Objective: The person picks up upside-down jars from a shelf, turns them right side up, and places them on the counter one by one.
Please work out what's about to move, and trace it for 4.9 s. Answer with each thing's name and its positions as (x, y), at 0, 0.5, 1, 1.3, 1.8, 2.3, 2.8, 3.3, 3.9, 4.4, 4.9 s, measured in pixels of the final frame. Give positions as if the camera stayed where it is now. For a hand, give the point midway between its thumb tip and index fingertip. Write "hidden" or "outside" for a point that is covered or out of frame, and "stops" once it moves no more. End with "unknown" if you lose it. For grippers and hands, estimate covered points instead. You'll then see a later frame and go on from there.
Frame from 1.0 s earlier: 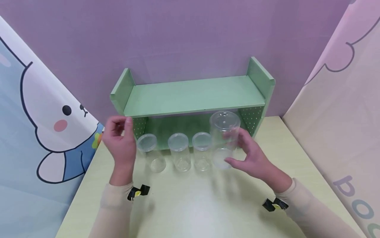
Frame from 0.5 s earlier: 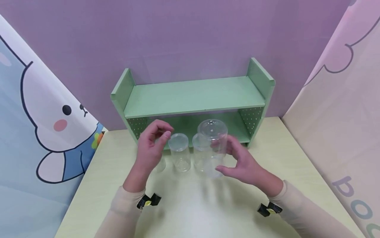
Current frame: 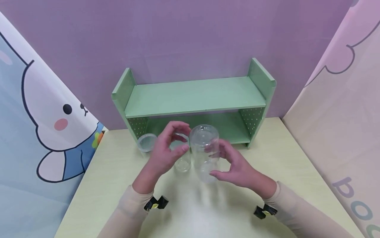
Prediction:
clear plastic jar with lid: (205, 153) (201, 157) (200, 158) (201, 159) (203, 160) (206, 160) (206, 159) (206, 154) (204, 149) (205, 150) (210, 151)
left hand: (188, 135) (198, 139) (199, 147) (196, 147) (186, 153) (182, 160) (182, 161) (178, 156) (176, 154) (178, 156) (184, 162)
right hand: (209, 158) (204, 163) (205, 164) (207, 163) (210, 162) (212, 162) (213, 161) (224, 153) (230, 147) (230, 145) (233, 141)

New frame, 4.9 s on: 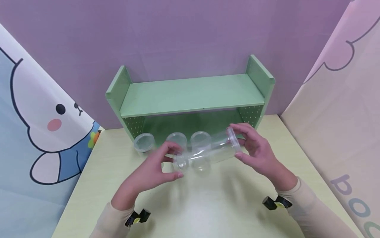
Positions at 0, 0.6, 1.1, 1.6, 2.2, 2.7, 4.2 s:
clear plastic jar with lid: (208, 151) (217, 158) (219, 163) (219, 162) (223, 159) (230, 149) (228, 148)
left hand: (181, 163) (195, 173) (206, 179) (209, 177) (200, 178) (189, 180) (187, 179)
right hand: (231, 141) (227, 143) (222, 148) (219, 150) (222, 149) (228, 137) (226, 138)

